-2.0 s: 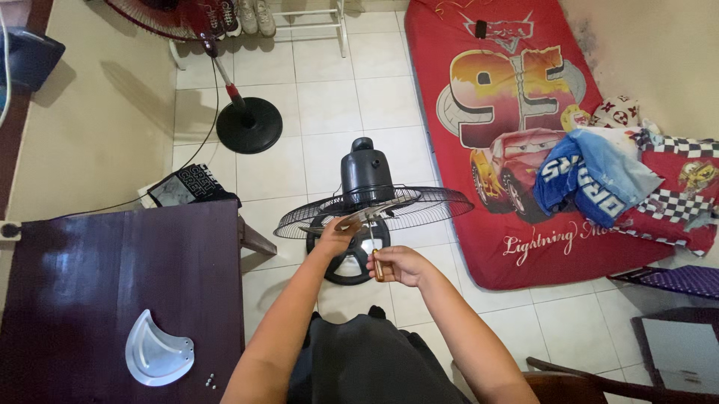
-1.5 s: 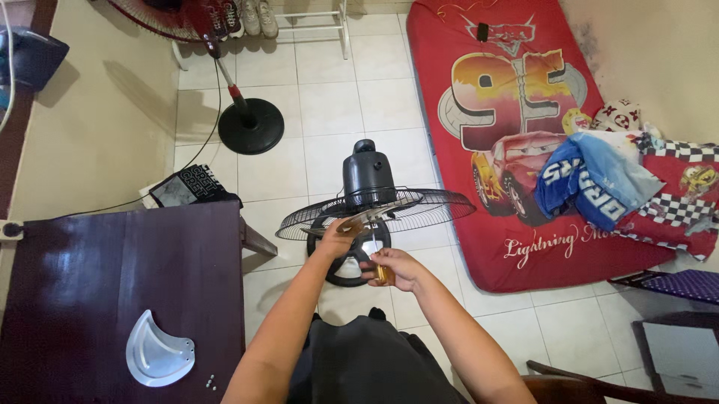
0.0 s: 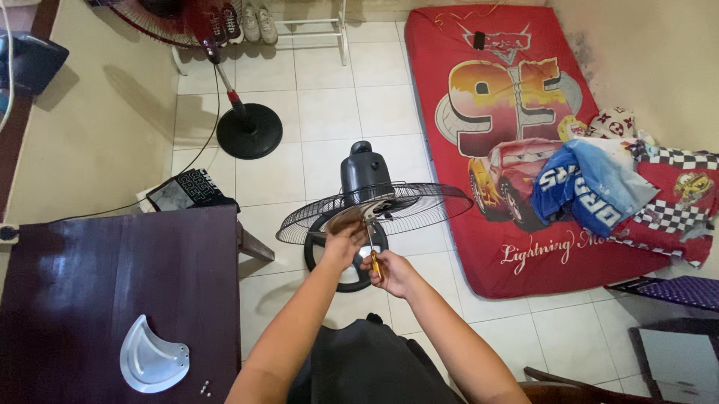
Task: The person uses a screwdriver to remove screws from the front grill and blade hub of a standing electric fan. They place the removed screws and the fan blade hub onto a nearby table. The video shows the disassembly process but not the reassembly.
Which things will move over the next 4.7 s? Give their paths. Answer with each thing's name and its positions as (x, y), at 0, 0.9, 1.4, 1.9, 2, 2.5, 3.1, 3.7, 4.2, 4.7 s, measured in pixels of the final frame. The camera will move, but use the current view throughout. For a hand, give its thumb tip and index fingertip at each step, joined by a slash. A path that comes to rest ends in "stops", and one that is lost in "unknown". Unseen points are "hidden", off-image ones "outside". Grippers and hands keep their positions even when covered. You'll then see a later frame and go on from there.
yellow-handled screwdriver: (374, 258) (370, 264) (370, 269) (366, 255) (362, 257) (323, 280) (259, 358) (209, 401) (202, 398) (196, 403)
crescent metal fan blade: (343, 220) (340, 222) (335, 225) (314, 238) stops
small silver screw: hidden hidden hidden hidden hidden hidden (261, 358) (218, 392) (209, 389) (207, 394)
left hand: (356, 224)/(353, 219) (362, 225)/(357, 220) (357, 226)/(358, 226) (332, 244)/(329, 242) (325, 246)/(323, 243) (309, 303)/(287, 294) (249, 374)/(238, 360) outside outside outside
right hand: (379, 255)/(367, 261) (367, 260)/(371, 264) (368, 270)/(370, 272) (365, 264)/(368, 268) (361, 266)/(364, 270) (318, 294)/(315, 287) (254, 373)/(249, 366) outside (201, 403)/(199, 400) outside/(193, 403)

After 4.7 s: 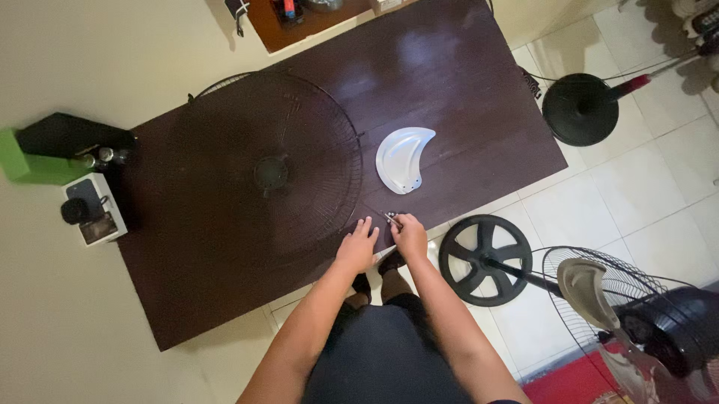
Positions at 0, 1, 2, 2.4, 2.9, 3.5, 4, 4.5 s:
yellow-handled screwdriver: (394, 222) (457, 259) (632, 362) (641, 382) (605, 377) (616, 376) (620, 374) (611, 368)
black standing fan: (672, 330) (672, 330) (657, 329) (636, 312) (641, 303) (659, 303) (663, 306) (658, 302)
crescent metal fan blade: (629, 376) (629, 376) (627, 364) (626, 359) (610, 328) (618, 323) stops
crescent metal fan blade: (585, 292) (585, 292) (585, 292) (608, 323) (656, 300) stops
small silver screw: (389, 219) hidden (376, 208) (376, 208) (376, 208) hidden hidden hidden
left hand: (376, 259)/(376, 227) (412, 261)/(416, 253) (555, 341)/(554, 334) (582, 329)/(581, 320) (602, 325)/(601, 322) (619, 328)/(652, 345) (625, 331)/(657, 347) (619, 327)/(647, 340)
right hand: (392, 223)/(394, 219) (452, 257)/(456, 257) (636, 367)/(637, 373) (634, 377)/(637, 381) (601, 378)/(602, 369) (612, 371)/(625, 363) (614, 369)/(625, 361) (604, 365)/(615, 357)

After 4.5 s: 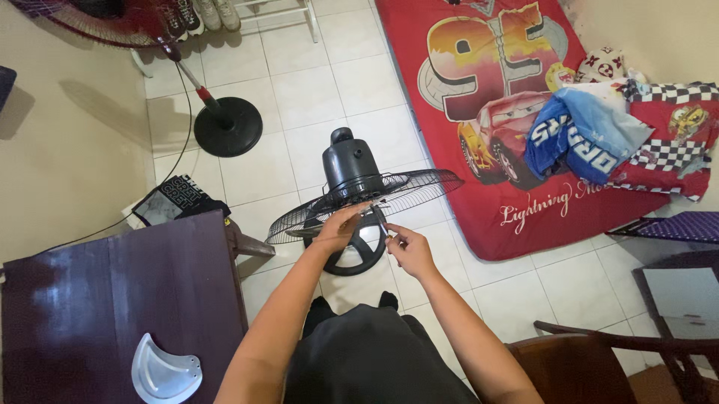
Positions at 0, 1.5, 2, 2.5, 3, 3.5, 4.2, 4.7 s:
yellow-handled screwdriver: (392, 235) (387, 230) (384, 249) (387, 245) (392, 244) (386, 247) (387, 247) (386, 238)
right hand: (388, 241)/(385, 227) (388, 229)/(388, 238) (386, 242)/(380, 249) (384, 231)/(382, 247) (392, 235)/(389, 249) (381, 241)/(382, 244) (389, 245)/(377, 251) (385, 248)/(382, 245)

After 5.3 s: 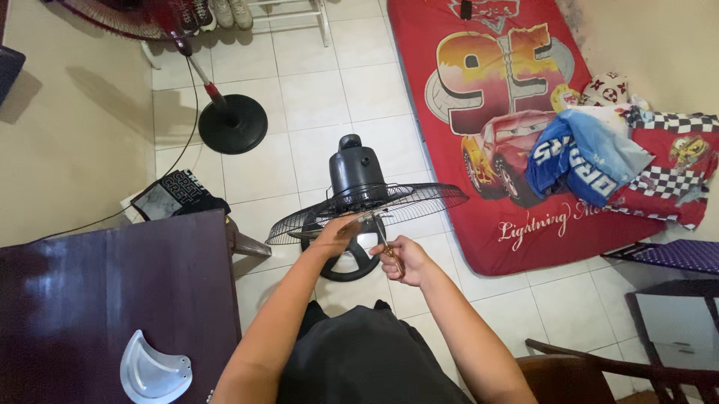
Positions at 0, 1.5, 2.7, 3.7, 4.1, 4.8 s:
yellow-handled screwdriver: (389, 249) (384, 258) (392, 270) (387, 272) (417, 307) hidden
crescent metal fan blade: (373, 211) (375, 211) (374, 232) (375, 248) (330, 278) outside
small silver screw: hidden hidden hidden hidden (363, 295) outside
left hand: (359, 226)/(364, 219) (357, 229)/(357, 228) (359, 229)/(363, 216) (370, 276)/(369, 266) (357, 302)/(360, 299) outside
right hand: (388, 241)/(372, 252) (385, 252)/(371, 243) (378, 245)/(370, 249) (374, 271)/(375, 278) (364, 296)/(374, 300) outside

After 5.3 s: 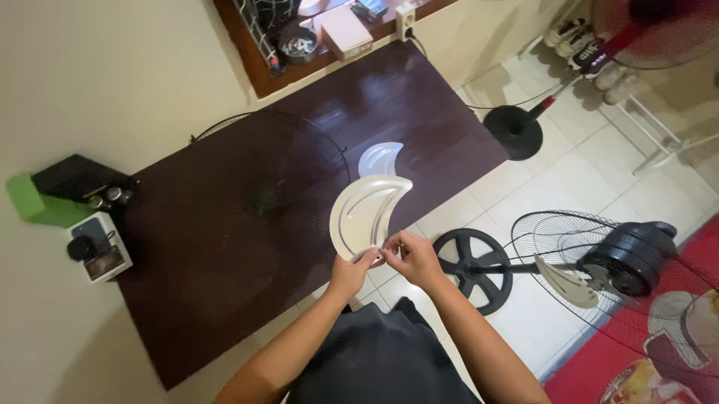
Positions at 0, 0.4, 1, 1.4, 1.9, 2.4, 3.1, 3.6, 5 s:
yellow-handled screwdriver: hidden (419, 259) hidden hidden hidden hidden (414, 216) hidden hidden
crescent metal fan blade: (362, 213) (349, 203) (356, 192) (359, 193) (366, 191) (362, 189) (375, 170) (378, 156) (377, 145)
small silver screw: (381, 252) (389, 228) (392, 204) (393, 201) (402, 200) (397, 197) hidden hidden hidden
left hand: (374, 249)/(376, 241) (364, 237)/(366, 230) (369, 218)/(372, 219) (372, 216)/(373, 219) (376, 213)/(376, 217) (369, 211)/(370, 214) (379, 196)/(380, 192) (375, 175)/(359, 160) (389, 172)/(367, 150)
right hand: (384, 253)/(390, 250) (391, 231)/(395, 228) (393, 208)/(393, 203) (394, 206)/(394, 203) (402, 204)/(403, 200) (400, 201)/(403, 197) (388, 185)/(390, 187) (399, 162)/(401, 157) (403, 161)/(404, 160)

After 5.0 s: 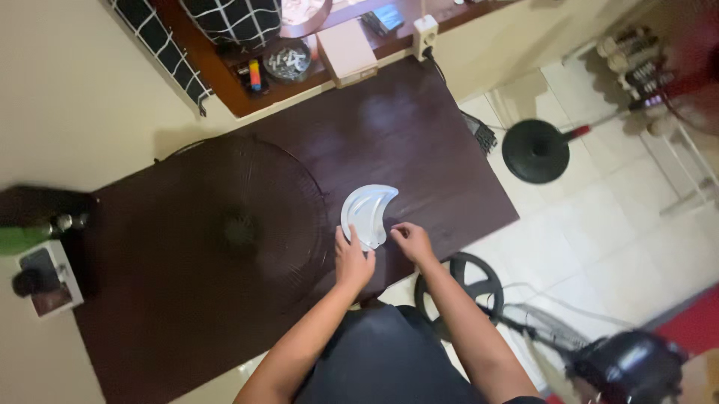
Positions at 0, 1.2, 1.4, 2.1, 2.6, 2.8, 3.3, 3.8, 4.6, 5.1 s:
black standing fan: (627, 370) (627, 370) (631, 379) (617, 374) (601, 358) (590, 354) (595, 354) stops
crescent metal fan blade: (364, 214) (390, 234) stops
crescent metal fan blade: (563, 373) (563, 373) (564, 389) (539, 365) (534, 351) (547, 365) (587, 390) stops
left hand: (372, 252)/(349, 224) outside outside outside (522, 394)/(520, 386) (540, 381)/(540, 369) (569, 390)/(581, 387) (569, 387)/(574, 390) (567, 377)/(571, 379) (568, 378)/(570, 380)
right hand: (393, 231)/(395, 228) outside outside outside outside outside outside outside outside outside

